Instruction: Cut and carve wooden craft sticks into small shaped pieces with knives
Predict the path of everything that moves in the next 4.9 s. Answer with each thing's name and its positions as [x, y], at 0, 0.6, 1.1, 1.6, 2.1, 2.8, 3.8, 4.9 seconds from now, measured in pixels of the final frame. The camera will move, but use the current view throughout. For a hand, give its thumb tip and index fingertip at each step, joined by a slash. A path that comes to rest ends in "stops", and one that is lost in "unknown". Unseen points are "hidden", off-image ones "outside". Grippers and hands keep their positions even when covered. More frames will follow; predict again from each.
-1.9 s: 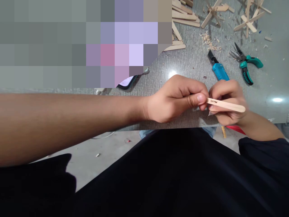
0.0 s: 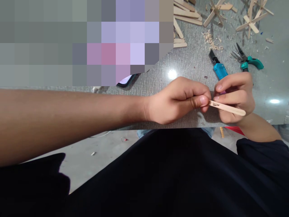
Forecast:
wooden craft stick with a carved slot: [218, 105] [221, 98] [218, 85] [214, 90] [211, 94] [210, 93] [213, 86] [212, 83]
left hand: [227, 109]/[202, 116] [226, 113]/[204, 117] [224, 100]/[204, 108] [217, 100]/[201, 109] [212, 102]/[199, 115] [213, 102]/[198, 115] [214, 100]/[202, 112] [215, 91]/[206, 106]
right hand: [212, 104]/[212, 104] [215, 98]/[217, 97] [212, 85]/[217, 88] [209, 92]/[211, 93] [205, 92]/[209, 96] [207, 92]/[208, 94] [210, 92]/[217, 90] [225, 76]/[222, 80]

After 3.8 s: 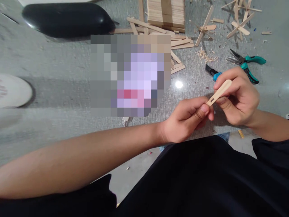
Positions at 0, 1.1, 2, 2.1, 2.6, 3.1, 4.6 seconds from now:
wooden craft stick with a carved slot: [214, 98] [213, 95] [215, 110] [213, 112] [206, 90] [211, 87] [216, 97]
left hand: [217, 112]/[210, 122] [216, 103]/[212, 115] [206, 105]/[212, 92] [214, 103]/[210, 98] [206, 83]/[192, 91] [215, 88]/[201, 95] [226, 101]/[208, 108]
right hand: [212, 104]/[219, 100] [223, 87]/[221, 91] [206, 100]/[215, 103] [202, 105]/[215, 107] [209, 93]/[215, 96] [231, 79]/[221, 91] [219, 100]/[211, 103]

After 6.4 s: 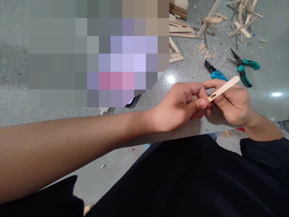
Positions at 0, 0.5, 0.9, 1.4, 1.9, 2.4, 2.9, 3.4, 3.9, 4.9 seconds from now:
wooden craft stick with a carved slot: [215, 95] [216, 97] [216, 96] [215, 92] [215, 95] [210, 81] [208, 84] [207, 83] [208, 83] [219, 95]
left hand: [230, 103]/[203, 109] [221, 108]/[204, 111] [220, 105]/[203, 111] [232, 108]/[203, 106] [229, 107]/[202, 109] [213, 90]/[200, 96] [210, 91]/[196, 95] [209, 90]/[194, 94] [218, 94]/[196, 94] [226, 109]/[206, 103]
right hand: [211, 99]/[208, 110] [212, 102]/[205, 110] [212, 100]/[205, 111] [215, 95]/[203, 99] [212, 99]/[205, 108] [216, 89]/[210, 99] [209, 93]/[204, 96] [210, 90]/[206, 94] [210, 87]/[207, 95] [221, 99]/[208, 96]

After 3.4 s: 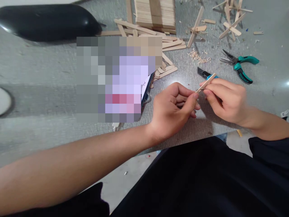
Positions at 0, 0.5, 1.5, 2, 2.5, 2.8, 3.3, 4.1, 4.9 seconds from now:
wooden craft stick with a carved slot: [201, 87] [201, 89] [211, 100] [205, 101] [203, 100] stops
left hand: [204, 94]/[191, 100] [212, 98]/[192, 100] [217, 114]/[200, 108] [226, 121]/[198, 119] [220, 117]/[197, 118] [216, 115]/[197, 115] [220, 113]/[199, 113] [216, 114]/[196, 114] [210, 112]/[197, 115]
right hand: [205, 93]/[203, 97] [206, 91]/[204, 98] [215, 103]/[203, 101] [209, 103]/[201, 106] [206, 100]/[204, 112] [204, 101]/[204, 114] [208, 98]/[201, 107] [207, 100]/[199, 107] [203, 101]/[204, 115]

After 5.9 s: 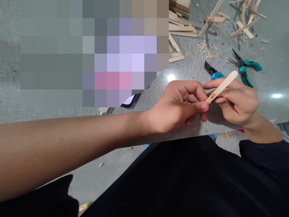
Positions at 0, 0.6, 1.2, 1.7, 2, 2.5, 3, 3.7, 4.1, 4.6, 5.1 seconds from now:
wooden craft stick with a carved slot: [214, 95] [210, 94] [211, 88] [207, 85] [204, 78] [206, 75] [206, 80] [201, 73] [203, 73] [199, 71] [212, 87]
teal-handled needle-nose pliers: [243, 66] [243, 66] [243, 66] [243, 66] [243, 66] [245, 70] hidden hidden hidden [239, 76] [232, 86]
left hand: [228, 112]/[204, 108] [229, 115]/[201, 111] [227, 106]/[201, 103] [220, 97]/[197, 99] [210, 91]/[192, 96] [214, 90]/[192, 95] [209, 95]/[191, 99] [208, 85]/[182, 91] [206, 79]/[186, 81] [197, 73]/[188, 76] [209, 88]/[198, 88]
right hand: [213, 101]/[203, 103] [208, 104]/[197, 99] [213, 98]/[203, 93] [203, 93]/[198, 91] [213, 77]/[208, 74] [232, 77]/[237, 68] [234, 90]/[231, 67] [212, 97]/[199, 81] [213, 98]/[199, 88] [225, 86]/[217, 82] [213, 84]/[214, 82]

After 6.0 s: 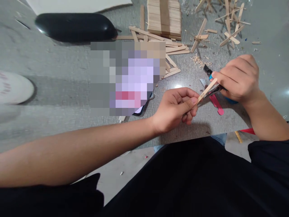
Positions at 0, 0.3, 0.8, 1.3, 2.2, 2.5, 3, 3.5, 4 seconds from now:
wooden craft stick with a carved slot: [202, 95] [199, 90] [198, 88] [197, 88] [199, 91] [200, 94] [200, 89] [200, 88] [195, 82]
teal-handled needle-nose pliers: [216, 88] [213, 92] [214, 84] [214, 83] [213, 86] [215, 88] [217, 88] [217, 84] [228, 70]
left hand: [206, 100]/[198, 100] [201, 94]/[189, 88] [202, 91]/[189, 87] [201, 90]/[189, 86] [206, 96]/[190, 90] [207, 99]/[191, 91] [206, 92]/[184, 89] [200, 93]/[183, 92] [193, 91]/[179, 88]
right hand: [212, 81]/[210, 78] [210, 82]/[211, 84] [211, 76]/[209, 79] [211, 76]/[209, 78] [209, 83]/[207, 80] [208, 86]/[211, 83] [208, 86]/[214, 88] [212, 86]/[217, 89] [216, 76]/[224, 66]

